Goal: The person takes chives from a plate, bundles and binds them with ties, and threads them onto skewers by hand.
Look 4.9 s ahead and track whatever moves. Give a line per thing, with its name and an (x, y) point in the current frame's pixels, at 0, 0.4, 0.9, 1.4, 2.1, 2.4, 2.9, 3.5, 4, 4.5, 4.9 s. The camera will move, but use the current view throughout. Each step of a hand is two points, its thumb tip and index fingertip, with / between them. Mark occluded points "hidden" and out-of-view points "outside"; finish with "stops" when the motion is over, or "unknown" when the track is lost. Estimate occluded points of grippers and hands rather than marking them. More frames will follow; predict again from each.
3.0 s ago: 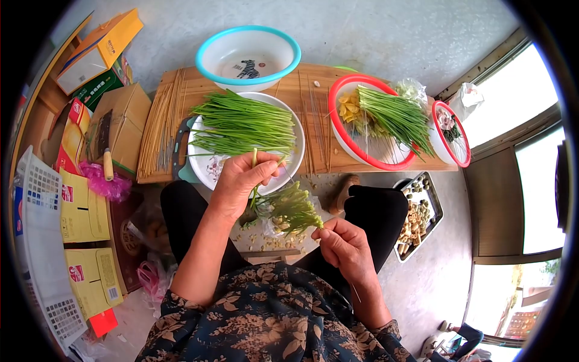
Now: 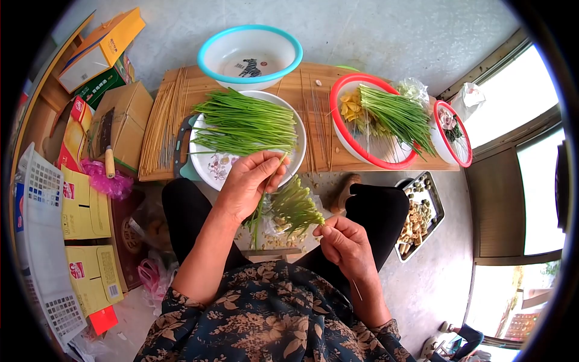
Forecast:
skewer of threaded chives: hidden (296, 207) (295, 208) (294, 208) (299, 209) (298, 213) (297, 216) (300, 220) (298, 220) (300, 220) (339, 192)
a few chive stalks: (261, 195) (257, 195) (253, 199) (251, 208) hidden hidden hidden hidden hidden hidden hidden
left hand: (275, 158)/(285, 159) (274, 159)/(281, 160) (275, 162)/(282, 165) (282, 175)/(288, 175) (301, 186)/(304, 183) (304, 202)/(306, 193) (306, 209)/(304, 199) (309, 215)/(312, 206) (312, 212)/(312, 204) (316, 212)/(321, 205) (304, 229)/(309, 218)

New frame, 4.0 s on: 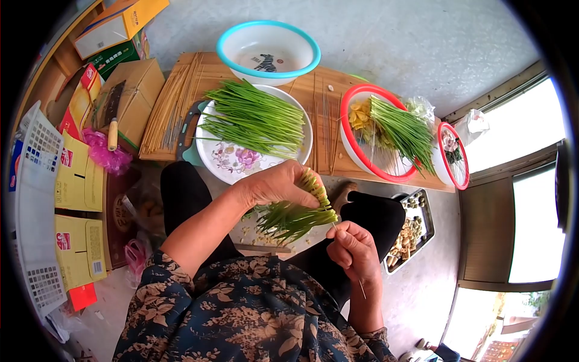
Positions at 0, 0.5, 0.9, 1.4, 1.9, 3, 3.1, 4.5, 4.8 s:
skewer of threaded chives: (301, 216) (303, 216) (341, 195) (466, 125) (406, 125) stops
left hand: (318, 209)/(318, 202) (321, 210)/(326, 204) (303, 227)/(309, 217) (274, 210)/(276, 207) (261, 221)/(264, 221) (268, 227)/(270, 224) (267, 227)/(269, 224) (263, 226)/(264, 224) (272, 212)/(275, 213)
right hand: (342, 229)/(330, 236) (345, 227)/(334, 234) (390, 220)/(379, 220) (492, 143)/(483, 135) (385, 119)/(383, 121) (336, 164)/(338, 165) (330, 167)/(332, 169) (328, 161)/(331, 162) (320, 164)/(317, 170)

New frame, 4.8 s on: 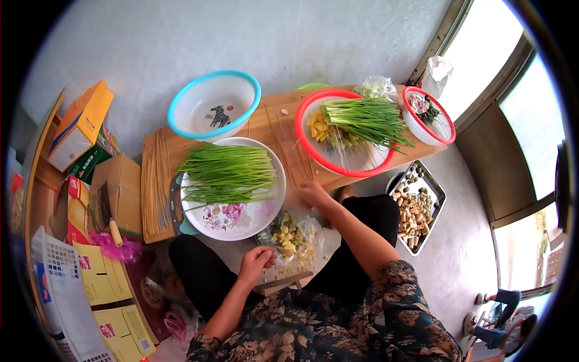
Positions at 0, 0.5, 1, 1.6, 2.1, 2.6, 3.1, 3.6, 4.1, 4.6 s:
thin metal skewer: (295, 176) (279, 243) (286, 190) (302, 190) (296, 189) (291, 188) (293, 232) (295, 232) (283, 247) (283, 249)
handful of green chives: hidden hidden hidden (234, 194) (237, 195) (229, 191) (240, 231) (225, 237) (239, 246) (240, 252)
left hand: (270, 251)/(274, 251) (281, 253)/(287, 258) (290, 248)/(296, 252) (260, 203)/(259, 190) (265, 202)/(265, 195) (239, 162)/(241, 162) (238, 200)/(243, 196) (227, 206)/(228, 201) (236, 212)/(244, 210) (233, 213)/(242, 211)
right hand: (295, 193)/(295, 198) (276, 236)/(277, 240) (287, 201)/(282, 206) (306, 190)/(300, 196) (302, 189)/(299, 195) (303, 188)/(298, 192) (293, 234)/(284, 231) (296, 236)/(286, 231) (282, 249)/(272, 237) (280, 251)/(270, 240)

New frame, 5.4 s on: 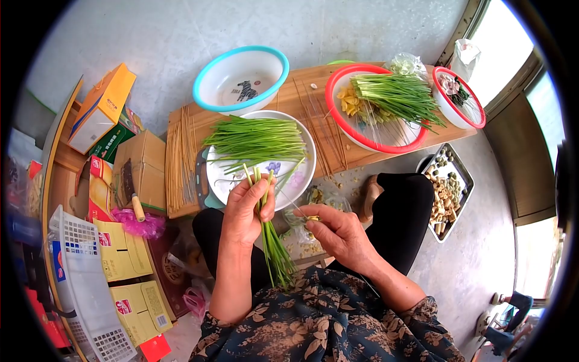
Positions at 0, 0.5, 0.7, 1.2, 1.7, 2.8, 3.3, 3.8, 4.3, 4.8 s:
left hand: (262, 181)/(271, 179) (262, 182)/(272, 181) (263, 183)/(272, 182) (265, 189)/(270, 185) (283, 197)/(286, 196) (264, 183)/(272, 182) (267, 182)/(275, 181) (268, 183)/(277, 180) (269, 184)/(277, 182) (272, 188)/(279, 186)

